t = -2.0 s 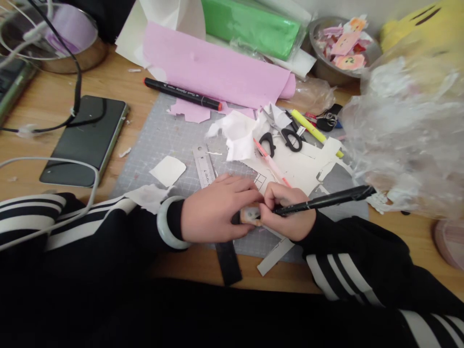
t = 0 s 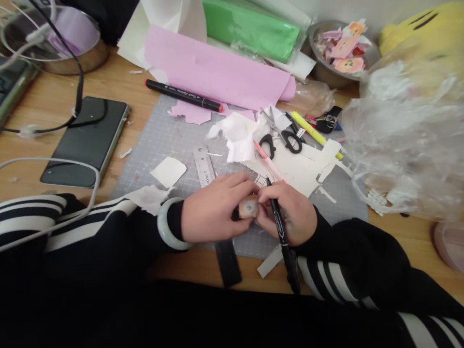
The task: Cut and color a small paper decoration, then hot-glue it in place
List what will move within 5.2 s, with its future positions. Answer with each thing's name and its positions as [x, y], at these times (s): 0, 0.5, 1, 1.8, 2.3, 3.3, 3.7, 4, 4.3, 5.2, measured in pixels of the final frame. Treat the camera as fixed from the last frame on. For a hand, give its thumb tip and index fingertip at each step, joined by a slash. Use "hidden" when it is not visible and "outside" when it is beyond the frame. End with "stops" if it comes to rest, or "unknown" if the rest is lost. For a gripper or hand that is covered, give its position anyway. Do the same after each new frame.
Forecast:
black marker pen: [283, 237] [284, 233] [287, 235] [275, 241] [327, 207] [312, 211] [308, 210] [306, 215] [323, 261] [304, 249]
small orange paper face decoration: [249, 208] [249, 208] [250, 210] [247, 211] [250, 210] [247, 216] [246, 216] [245, 220] [243, 228] [241, 232]
left hand: [250, 215]/[257, 202] [248, 217]/[256, 202] [248, 219]/[255, 205] [248, 218]/[251, 208] [246, 219]/[260, 203] [247, 227]/[252, 212] [247, 227]/[255, 211] [243, 231]/[254, 215] [239, 239]/[247, 225] [238, 244]/[250, 229]
right hand: [265, 206]/[260, 204] [268, 203]/[265, 199] [266, 202]/[265, 200] [262, 207]/[258, 213] [294, 170]/[302, 167] [262, 208]/[273, 216] [260, 209]/[274, 217] [260, 215]/[273, 225] [268, 229]/[281, 245] [253, 228]/[267, 241]

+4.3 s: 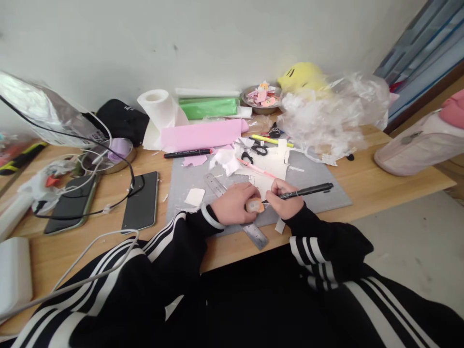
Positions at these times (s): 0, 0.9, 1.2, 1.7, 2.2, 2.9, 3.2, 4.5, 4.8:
black marker pen: [300, 192] [291, 195] [291, 195] [291, 195] [290, 196] [290, 195] [291, 195] [262, 180] [275, 186]
left hand: [255, 213]/[257, 203] [256, 217]/[259, 205] [257, 217]/[257, 206] [256, 217]/[257, 206] [256, 217]/[258, 206] [257, 217]/[258, 206] [257, 217]/[257, 205] [256, 190]/[254, 190] [257, 193]/[258, 191]
right hand: [266, 194]/[276, 198] [260, 201]/[270, 202] [259, 201]/[270, 202] [259, 201]/[270, 202] [259, 200]/[269, 202] [260, 200]/[271, 202] [260, 201]/[271, 203] [271, 185]/[276, 167] [260, 190]/[261, 185]

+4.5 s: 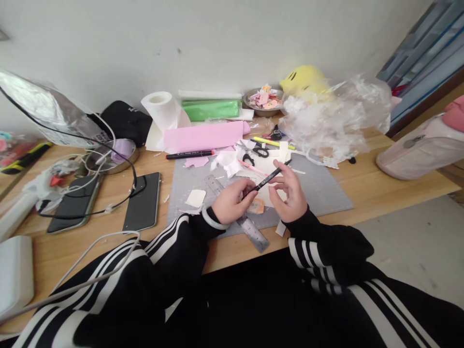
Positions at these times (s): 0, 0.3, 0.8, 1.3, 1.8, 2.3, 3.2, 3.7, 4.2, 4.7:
black marker pen: [263, 183] [275, 189] [292, 184] [288, 195] [286, 198] [283, 199] [283, 200] [291, 200] [282, 201] [280, 201]
left hand: [256, 192]/[255, 192] [257, 196]/[258, 194] [265, 204]/[251, 196] [259, 211]/[254, 199] [259, 212]/[252, 203] stops
right hand: [271, 188]/[277, 169] [261, 192]/[261, 187] [275, 185]/[274, 189] [266, 185]/[268, 195] [260, 196]/[271, 200] [258, 198]/[268, 202] [258, 199]/[268, 202] [260, 195]/[271, 200] [255, 201]/[265, 203] [254, 201]/[264, 204]

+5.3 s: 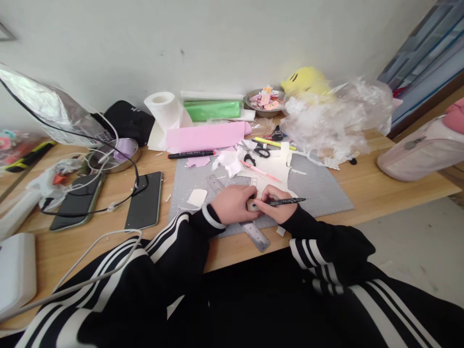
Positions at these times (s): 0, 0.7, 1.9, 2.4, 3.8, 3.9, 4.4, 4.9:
black marker pen: [281, 202] [281, 202] [284, 198] [281, 201] [281, 202] [289, 200] [293, 197] [276, 200]
left hand: [260, 211]/[253, 203] [259, 211]/[253, 203] [261, 212]/[253, 203] [260, 212]/[253, 204] [260, 211]/[253, 204] [261, 212]/[253, 203] [261, 212]/[252, 204] [262, 210]/[258, 193]
right hand: [256, 202]/[265, 204] [256, 202]/[265, 204] [261, 200]/[272, 203] [256, 201]/[265, 203] [255, 201]/[265, 203] [258, 197]/[268, 201] [260, 192]/[270, 195] [258, 200]/[255, 194]

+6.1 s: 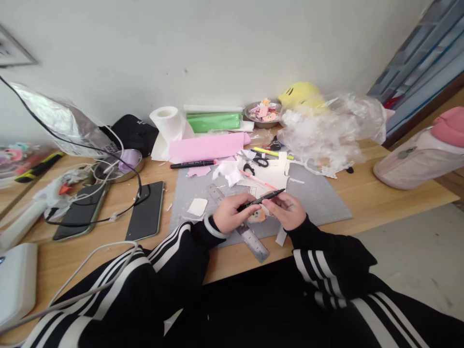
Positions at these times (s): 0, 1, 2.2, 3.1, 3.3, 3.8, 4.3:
black marker pen: [261, 199] [298, 190] hidden hidden hidden hidden hidden
small orange paper face decoration: [257, 216] [256, 216] [236, 185] stops
black-handled scissors: [254, 162] [254, 162] [266, 153] [270, 146] stops
L-shaped white paper strip: [281, 236] [281, 236] [281, 236] [292, 224] [291, 223] [259, 200] [267, 241]
left hand: [260, 205]/[256, 208] [254, 230]/[258, 200] [232, 191]/[233, 179] [285, 231]/[287, 218] [280, 226]/[285, 218] [250, 190]/[242, 186] [252, 229]/[253, 220]
right hand: [262, 200]/[263, 201] [292, 181]/[292, 186] [264, 149]/[262, 160] [269, 144]/[264, 154] stops

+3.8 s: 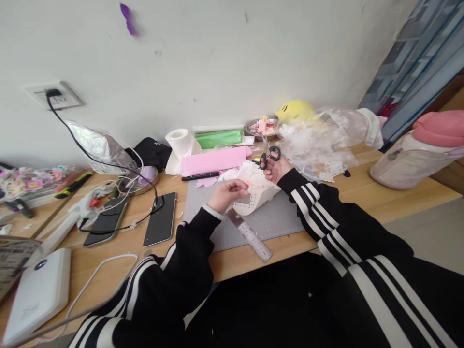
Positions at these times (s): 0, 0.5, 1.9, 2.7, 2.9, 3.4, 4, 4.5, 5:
black-handled scissors: [268, 153] [268, 153] [254, 173] [252, 186] stops
L-shaped white paper strip: [254, 196] [258, 222] [230, 169] [225, 162] [228, 163] [233, 165] [235, 164] [235, 165] [227, 162]
left hand: [251, 194]/[244, 191] [253, 227]/[255, 221] [230, 181]/[230, 175] [231, 184]/[232, 177] [233, 189]/[237, 177] [235, 192]/[240, 181] [235, 192]/[240, 181] [235, 192]/[240, 181] [232, 190]/[236, 175]
right hand: [269, 151]/[263, 160] [268, 154]/[262, 162] [250, 176]/[247, 183] [251, 189]/[256, 197] [252, 190]/[254, 198] [252, 191]/[256, 198] stops

